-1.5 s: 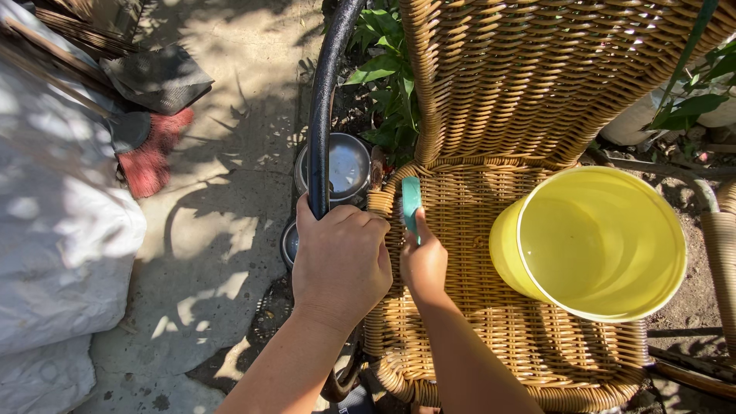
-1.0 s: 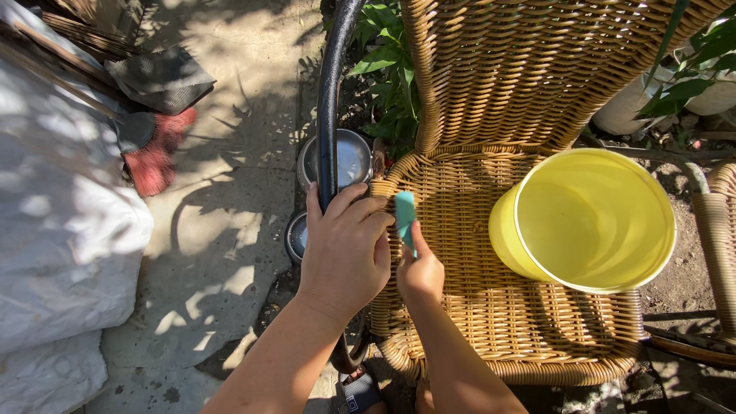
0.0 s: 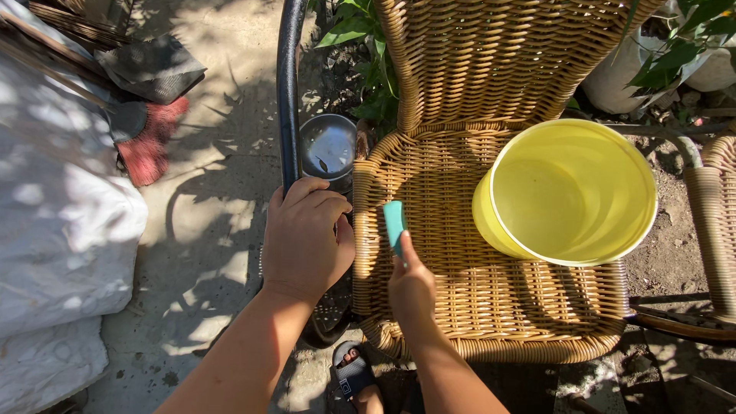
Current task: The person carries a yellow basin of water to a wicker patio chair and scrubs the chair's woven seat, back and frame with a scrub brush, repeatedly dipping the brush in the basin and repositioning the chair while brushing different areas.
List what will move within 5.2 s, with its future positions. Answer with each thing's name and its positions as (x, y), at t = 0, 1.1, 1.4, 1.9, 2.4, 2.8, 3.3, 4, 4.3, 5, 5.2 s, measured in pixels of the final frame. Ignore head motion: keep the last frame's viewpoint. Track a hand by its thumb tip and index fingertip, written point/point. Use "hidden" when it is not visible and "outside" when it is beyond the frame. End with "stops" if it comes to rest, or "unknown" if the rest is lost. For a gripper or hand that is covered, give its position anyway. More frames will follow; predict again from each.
teal scrub brush: (397, 232) (525, 193) (527, 199) (427, 275) (438, 283) (458, 306) (434, 324) (418, 320) (414, 341) (411, 328) (429, 330)
left hand: (342, 219)/(347, 213) (351, 241)/(350, 234) (353, 243)/(350, 238) (346, 258)/(348, 256) (343, 263)/(346, 262) (344, 260)/(345, 262) (343, 279)/(348, 269) (344, 295)/(342, 292) (344, 294)/(343, 293) (345, 290)/(345, 290) (343, 284)/(343, 287)
right hand: (406, 259)/(413, 237) (537, 207)/(536, 183) (529, 235)/(537, 203) (409, 290)/(417, 269) (421, 305)/(429, 286) (437, 332)/(450, 308) (418, 356)/(427, 331) (412, 353)/(415, 325) (423, 360)/(412, 334) (435, 342)/(427, 326) (447, 347)/(437, 327)

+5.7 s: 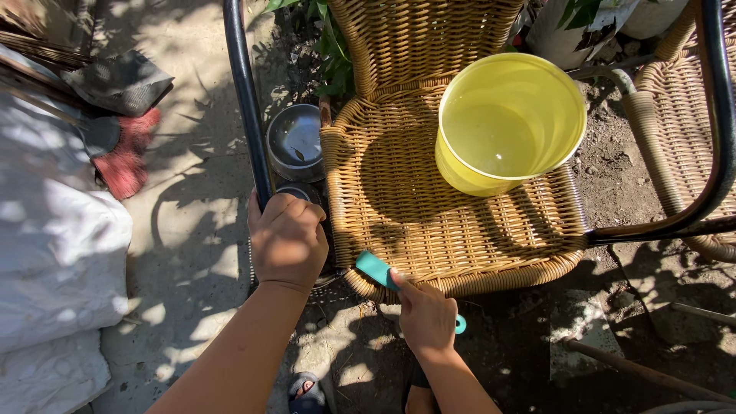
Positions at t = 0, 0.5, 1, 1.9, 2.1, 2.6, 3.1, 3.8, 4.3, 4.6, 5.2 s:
teal scrub brush: (390, 278) (512, 177) (498, 146) (345, 288) (368, 299) (372, 307) (415, 298) (412, 294) (432, 284) (501, 258) (550, 157)
left hand: (316, 218)/(322, 218) (314, 219)/(320, 219) (312, 219)/(319, 219) (312, 226)/(317, 227) (310, 225)/(316, 227) (308, 225)/(315, 225) (311, 221)/(317, 222) (374, 313)/(381, 283) (433, 285)/(424, 249) (492, 197)/(436, 170) (482, 171)/(488, 172)
right hand: (413, 295)/(405, 274) (525, 209)/(520, 178) (504, 146)/(504, 142) (349, 303)/(354, 270) (364, 324)/(376, 295) (372, 331)/(381, 301) (414, 328)/(421, 299) (430, 319)/(433, 291) (446, 311)/(444, 284) (508, 283)/(506, 257) (559, 181)/(564, 151)

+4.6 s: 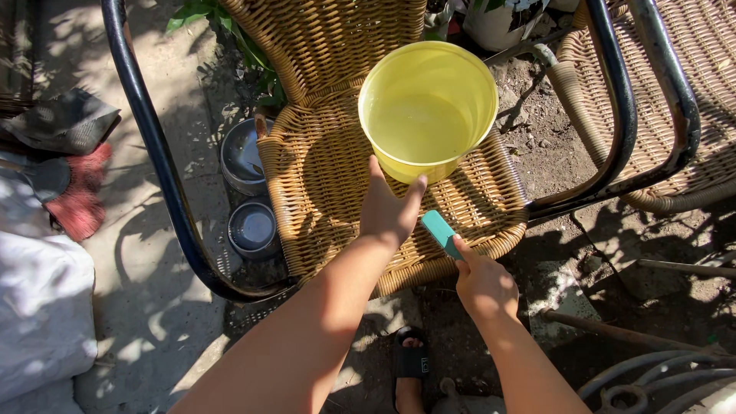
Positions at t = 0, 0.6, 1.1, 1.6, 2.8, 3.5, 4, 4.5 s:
teal scrub brush: (449, 240) (464, 136) (391, 176) (481, 199) (495, 250) (486, 249) (448, 279) (454, 260)
yellow plastic basin: (428, 110) (427, 107) (372, 160) (347, 171) stops
left hand: (421, 182)/(369, 164) (417, 158)/(425, 158) (352, 212)/(365, 206) (357, 212)/(333, 186) (368, 239)/(362, 245) (362, 243)/(361, 242) (362, 239)/(362, 242) (373, 236)/(364, 245)
right hand: (458, 264)/(454, 239) (477, 157)/(477, 128) (402, 186)/(407, 180) (479, 222)/(491, 192) (504, 263)/(487, 246) (500, 255)/(481, 242) (462, 289)/(446, 270) (470, 278)/(461, 257)

